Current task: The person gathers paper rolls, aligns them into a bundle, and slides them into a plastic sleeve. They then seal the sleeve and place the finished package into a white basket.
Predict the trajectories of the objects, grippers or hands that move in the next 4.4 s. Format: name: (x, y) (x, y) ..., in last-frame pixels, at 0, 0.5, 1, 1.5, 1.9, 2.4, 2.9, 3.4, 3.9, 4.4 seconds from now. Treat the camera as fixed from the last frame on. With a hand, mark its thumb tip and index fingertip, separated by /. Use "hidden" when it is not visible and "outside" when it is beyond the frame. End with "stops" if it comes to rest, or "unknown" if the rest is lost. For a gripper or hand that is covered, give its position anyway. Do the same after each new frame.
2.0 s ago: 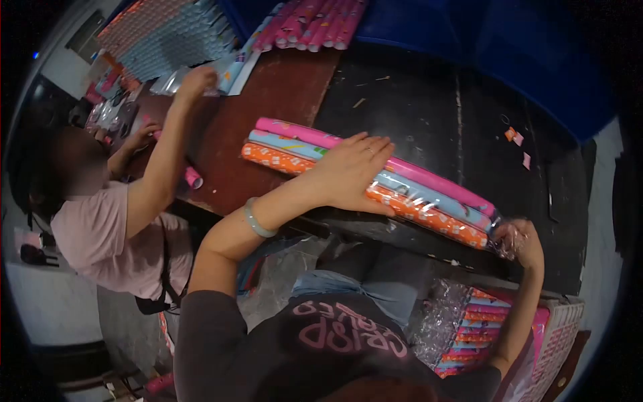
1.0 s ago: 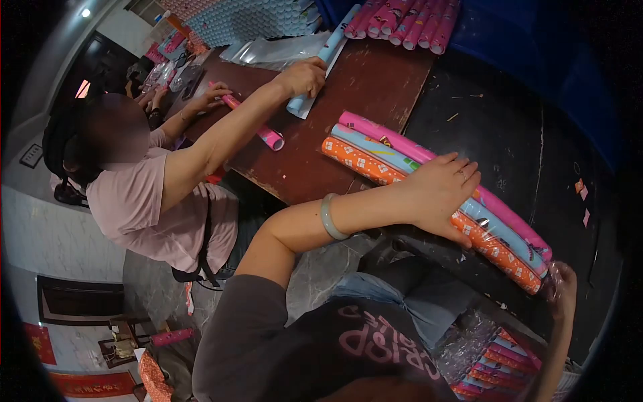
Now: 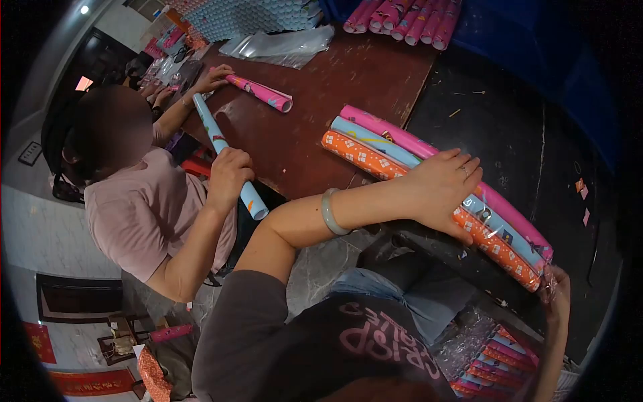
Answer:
sleeved bundle of three wrapping paper rolls: (447, 191) (449, 191) (449, 190) (445, 217) (454, 233) (447, 238) (452, 260) (458, 309) outside (472, 396)
left hand: (465, 241)/(476, 169) (464, 240)/(476, 169) (465, 239)/(478, 170) (444, 256)/(482, 198) (442, 257)/(485, 201) unknown
right hand: (547, 267)/(544, 274) (538, 285)/(537, 290) (536, 283)/(534, 293) (521, 348)/(508, 350) (520, 363)/(517, 348) (513, 348)/(519, 335) (464, 369)/(457, 360) (397, 396)/(395, 395) (413, 391)/(416, 383) (448, 378)/(452, 371)

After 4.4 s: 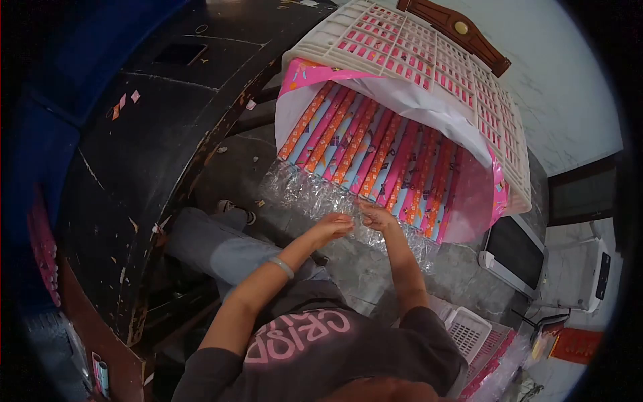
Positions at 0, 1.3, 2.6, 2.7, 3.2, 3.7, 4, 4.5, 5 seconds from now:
left hand: (351, 224)/(351, 219) (156, 349)/(142, 338) (133, 360)/(129, 362) (133, 361)/(130, 362) (133, 359)/(129, 360) stops
right hand: (360, 204)/(353, 199) (196, 246)/(189, 245) (101, 364)/(92, 362) (100, 363)/(92, 360) (101, 361)/(93, 358) (101, 364)/(90, 359) (102, 366)/(91, 358) (102, 366)/(92, 359) (115, 391)/(92, 365)

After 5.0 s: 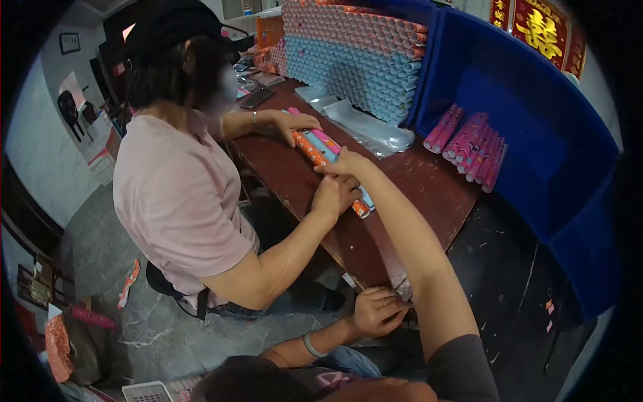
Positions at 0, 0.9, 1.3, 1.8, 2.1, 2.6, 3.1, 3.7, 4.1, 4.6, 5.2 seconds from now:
bundle of three wrapping paper rolls: (330, 161) (368, 194) (414, 246) (430, 261) (432, 263) (443, 269) (428, 258) (429, 259) (427, 259) (428, 257) (433, 253)
left hand: (403, 308)/(405, 304) (405, 252)/(404, 219) (412, 275)/(428, 229) (404, 264)/(420, 227) (401, 262)/(417, 229) unknown
right hand: (314, 174)/(346, 150) (399, 228)/(408, 208) (441, 288)/(449, 257) (463, 325)/(477, 287) (469, 322)/(481, 294) stops

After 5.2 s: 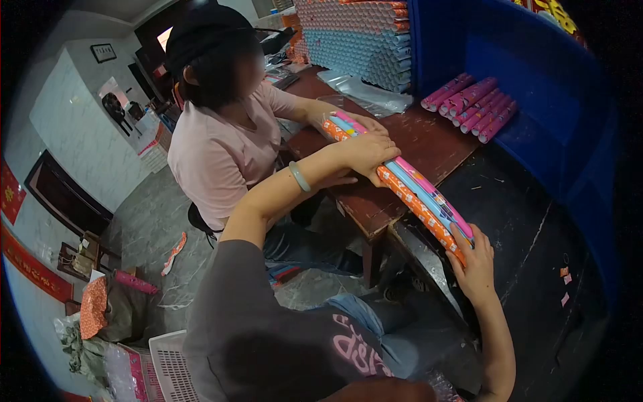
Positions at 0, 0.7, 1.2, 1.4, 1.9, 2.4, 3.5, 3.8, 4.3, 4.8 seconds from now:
bundle of three wrapping paper rolls: (400, 176) (455, 226) (472, 264) (476, 265) (471, 263) (468, 261) (472, 271) (467, 269) stops
clear plastic sleeve: hidden (352, 139) (373, 159) (392, 166) (449, 228) (468, 261) (480, 284) (476, 281) (471, 277) (471, 276)
left hand: (380, 183)/(396, 155) (437, 241)/(452, 205) (419, 226)/(463, 200) (431, 239)/(460, 221) (471, 311)/(514, 282) (472, 311)/(496, 288) (453, 286)/(484, 241) (455, 288)/(489, 240) (456, 290)/(482, 248) (454, 293)/(482, 246)
right hand: (451, 253)/(454, 225) (500, 323)/(506, 292) (501, 354)/(513, 329) (502, 353)/(521, 323) (496, 358)/(529, 323) (537, 352)/(550, 323) (540, 381)/(539, 373) (517, 363)/(514, 361) (521, 352)/(517, 360) (524, 350)/(521, 354)

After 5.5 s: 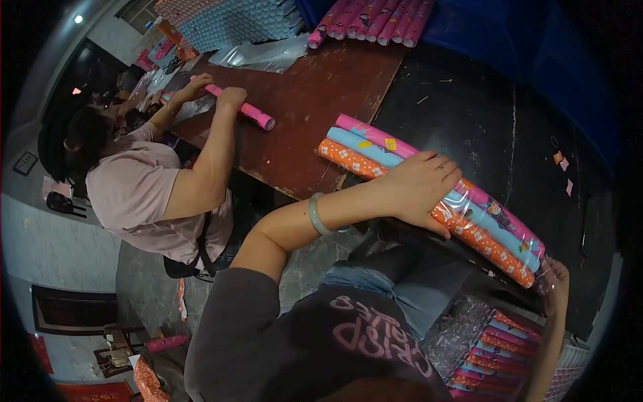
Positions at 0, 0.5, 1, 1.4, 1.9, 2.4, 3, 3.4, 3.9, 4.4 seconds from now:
bundle of three wrapping paper rolls: (442, 193) (439, 194) (434, 206) (457, 231) (458, 232) (441, 229) (435, 274) (446, 366) outside (464, 399)
clear plastic sleeve: (456, 203) (453, 203) (449, 219) (458, 250) (473, 253) (458, 250) (436, 296) (434, 370) outside (455, 398)
left hand: (444, 234)/(456, 172) (444, 234)/(456, 171) (437, 236)/(457, 178) (428, 247)/(462, 190) (426, 246)/(463, 191) (424, 247)/(462, 192) (444, 288)/(455, 278) (427, 391)/(433, 387) (415, 401)/(420, 399) (421, 381)/(428, 383)
right hand: (546, 259)/(543, 263) (531, 286)/(536, 286) (517, 298)/(514, 296) (538, 337)/(534, 311) (551, 324)/(563, 309) (503, 328)/(507, 321) (428, 385)/(425, 382) (358, 391)/(360, 388) (420, 396)/(417, 394) (441, 388)/(438, 383)

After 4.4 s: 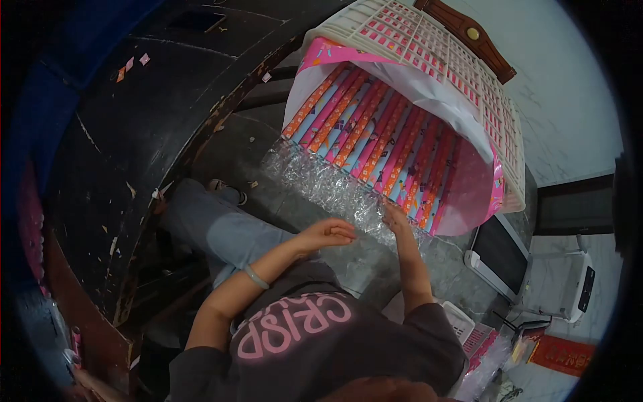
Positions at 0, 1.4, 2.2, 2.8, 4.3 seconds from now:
left hand: (345, 241)/(353, 229) (103, 369)/(95, 369) (114, 378)/(111, 384) (106, 374)/(100, 378) (95, 366)/(90, 368)
right hand: (385, 196)/(380, 199) (83, 348)/(77, 346) (102, 363)/(96, 361) (103, 360)/(96, 356) (106, 356)/(98, 354)

